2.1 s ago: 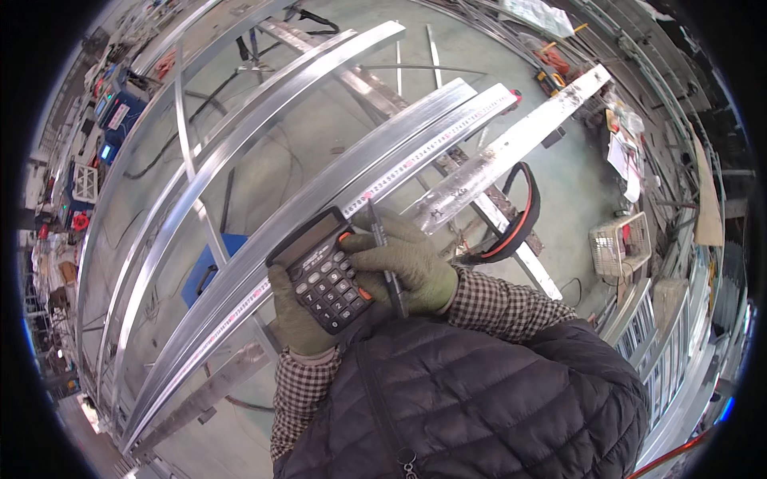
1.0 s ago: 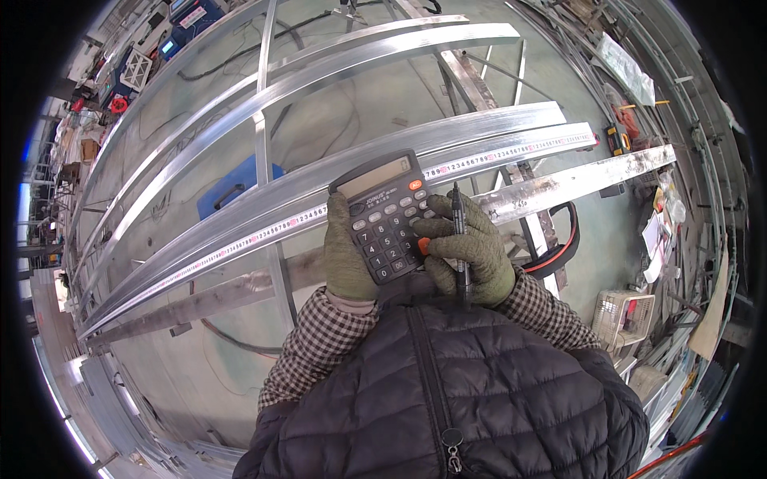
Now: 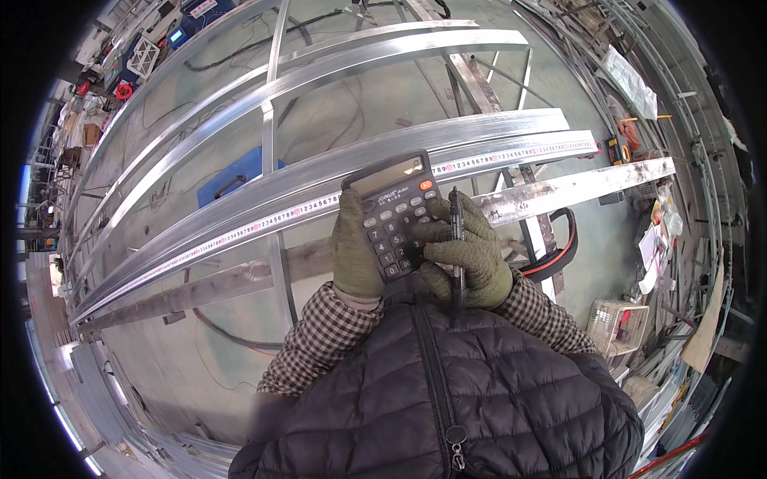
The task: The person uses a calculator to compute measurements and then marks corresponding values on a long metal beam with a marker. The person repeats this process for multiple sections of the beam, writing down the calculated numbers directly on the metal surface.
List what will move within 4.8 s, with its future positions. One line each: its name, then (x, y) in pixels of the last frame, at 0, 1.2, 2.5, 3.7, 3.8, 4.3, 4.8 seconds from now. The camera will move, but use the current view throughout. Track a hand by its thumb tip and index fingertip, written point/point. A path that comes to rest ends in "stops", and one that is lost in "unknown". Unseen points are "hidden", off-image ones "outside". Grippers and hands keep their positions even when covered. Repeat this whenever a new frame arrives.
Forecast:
black marker pen: (457, 247) (460, 253) (487, 245) (458, 252) (454, 255) (456, 256) (484, 253)
left hand: (341, 189)/(398, 180) (332, 190)/(388, 180) (325, 192)/(376, 179) (338, 193)/(398, 182) (337, 194)/(399, 182) (338, 194)/(398, 184) (332, 192)/(377, 182)
right hand: (423, 270)/(424, 253) (426, 275)/(427, 265) (453, 253)/(460, 240) (428, 272)/(427, 259) (425, 274)/(423, 261) (426, 269)/(423, 259) (450, 265)/(456, 259)

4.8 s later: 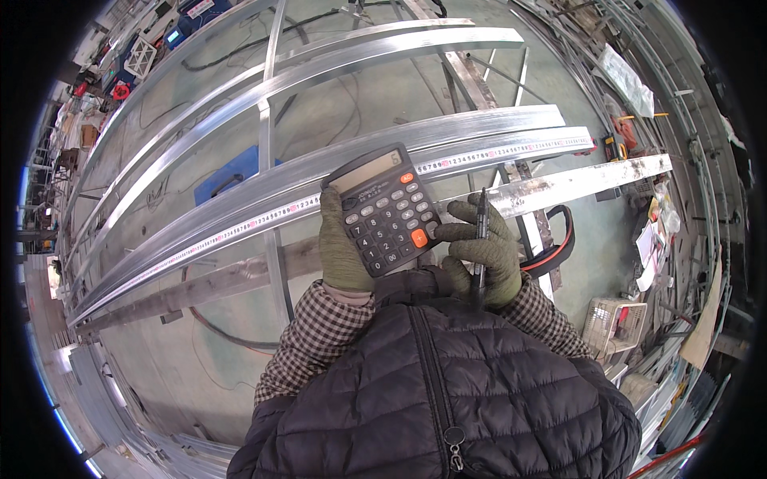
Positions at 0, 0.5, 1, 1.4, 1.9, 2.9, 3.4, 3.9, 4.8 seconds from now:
black calculator: (383, 210) (386, 209) (388, 211) (389, 212) (388, 214) (381, 185) (376, 176) (375, 194) (380, 211)
black marker pen: (481, 247) (487, 234) (487, 233) (487, 233) (485, 234) (479, 198) (469, 183) (469, 194) (473, 215)
left hand: (327, 187)/(373, 178) (324, 188)/(375, 175) (327, 187)/(381, 174) (326, 188)/(378, 174) (326, 190)/(379, 176) (322, 160)/(372, 149) (318, 154)/(369, 143) (314, 174)/(367, 160) (321, 190)/(371, 177)
right hand: (447, 260)/(452, 253) (454, 246)/(459, 234) (459, 237)/(462, 216) (459, 236)/(460, 216) (457, 235)/(459, 217) (449, 199)/(453, 179) (442, 185)/(440, 168) (441, 200)/(442, 183) (445, 221)/(447, 201)

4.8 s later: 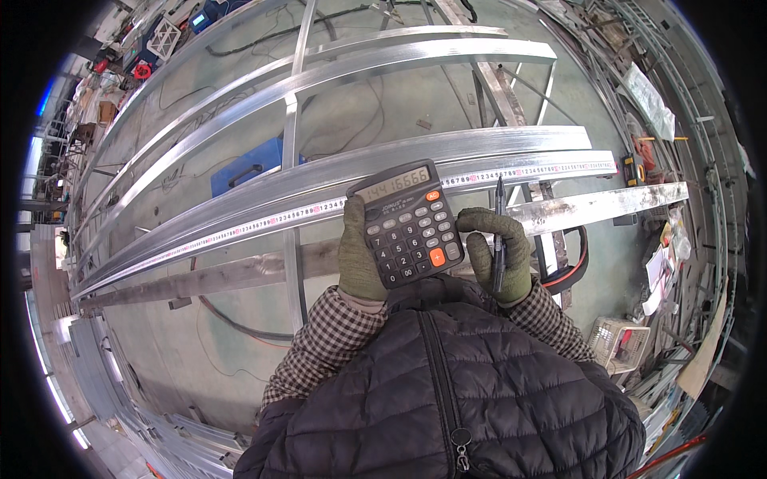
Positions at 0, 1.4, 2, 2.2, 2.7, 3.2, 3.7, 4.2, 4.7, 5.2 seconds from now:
black calculator: (406, 223) (407, 234) (402, 235) (398, 236) (380, 244) (388, 241) (423, 211) (437, 203) (456, 194) (435, 189)
black marker pen: (499, 236) hidden (496, 249) (491, 251) (472, 262) (477, 258) (512, 220) (520, 214) (534, 227) (519, 209)
left hand: (349, 196)/(400, 186) (349, 206)/(400, 195) (346, 207)/(395, 196) (341, 208)/(392, 195) (325, 216)/(378, 205) (335, 211)/(384, 201) (368, 183)/(417, 174) (390, 169)/(436, 168) (416, 150)/(461, 161) (387, 148)/(438, 152)

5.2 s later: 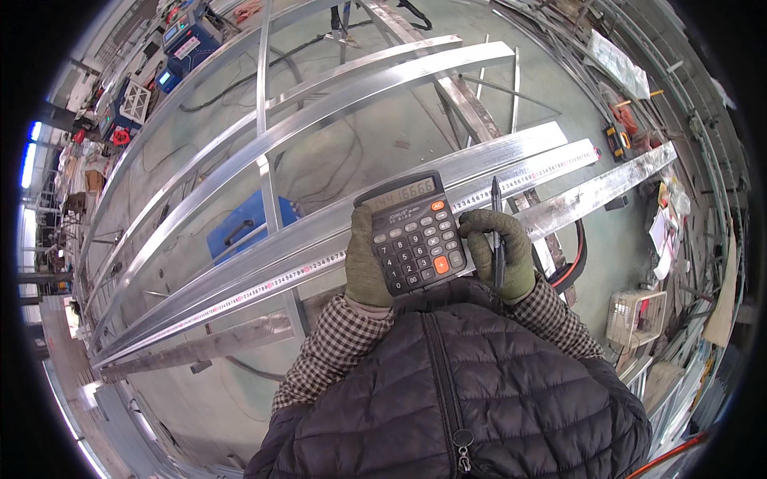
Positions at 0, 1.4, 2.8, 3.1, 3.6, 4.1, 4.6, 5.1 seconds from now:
black calculator: (411, 234) (395, 230) (402, 226) (409, 229) (403, 228) (404, 229) (411, 235) (406, 225)
black marker pen: (497, 236) (483, 229) (477, 266) (464, 268) (466, 281) (493, 264) (509, 255) (504, 244)
left hand: (356, 205)/(408, 194) (334, 209)/(390, 192) (345, 205)/(399, 190) (351, 204)/(404, 191) (347, 204)/(400, 194) (346, 206)/(396, 191) (346, 209)/(403, 196) (340, 203)/(396, 187)
right hand: (469, 237)/(473, 219) (455, 229)/(455, 213) (453, 288)/(451, 274) (442, 292)/(439, 277) (441, 302)/(436, 285) (469, 274)/(468, 267) (481, 258)/(487, 245) (473, 247)/(480, 233)

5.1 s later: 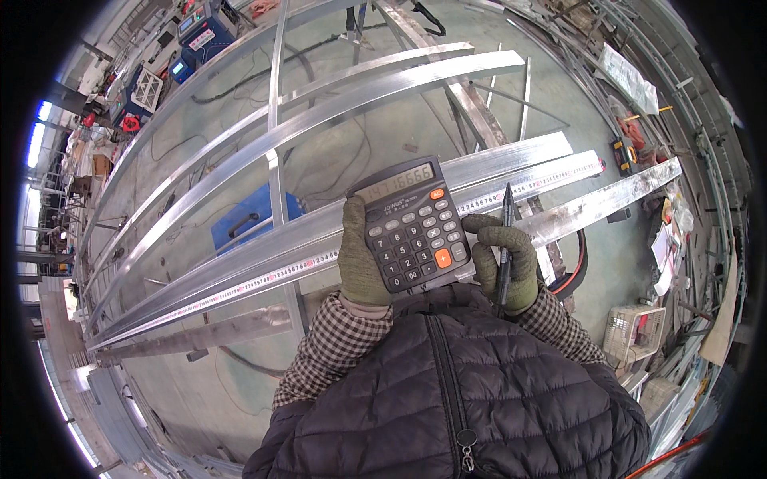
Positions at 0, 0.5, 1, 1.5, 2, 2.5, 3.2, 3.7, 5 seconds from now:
black calculator: (410, 224) (411, 217) (407, 219) (402, 212) (404, 213) (404, 212) (401, 208) (401, 208) (394, 208)
black marker pen: (505, 248) (495, 242) (475, 244) (478, 234) (471, 233) (472, 230) (448, 242) (427, 254) (487, 222)
left hand: (347, 198)/(402, 187) (352, 190)/(411, 181) (353, 193)/(408, 184) (349, 185)/(403, 178) (355, 185)/(407, 177) (350, 183)/(404, 177) (351, 181)/(404, 180) (353, 184)/(398, 188) (336, 184)/(383, 175)
right hand: (475, 250)/(482, 235) (459, 246)/(464, 235) (442, 258)/(443, 243) (443, 242)/(450, 238) (441, 246)/(447, 239) (438, 248)/(441, 223) (426, 279)/(418, 258) (414, 288)/(407, 267) (456, 232)/(457, 209)

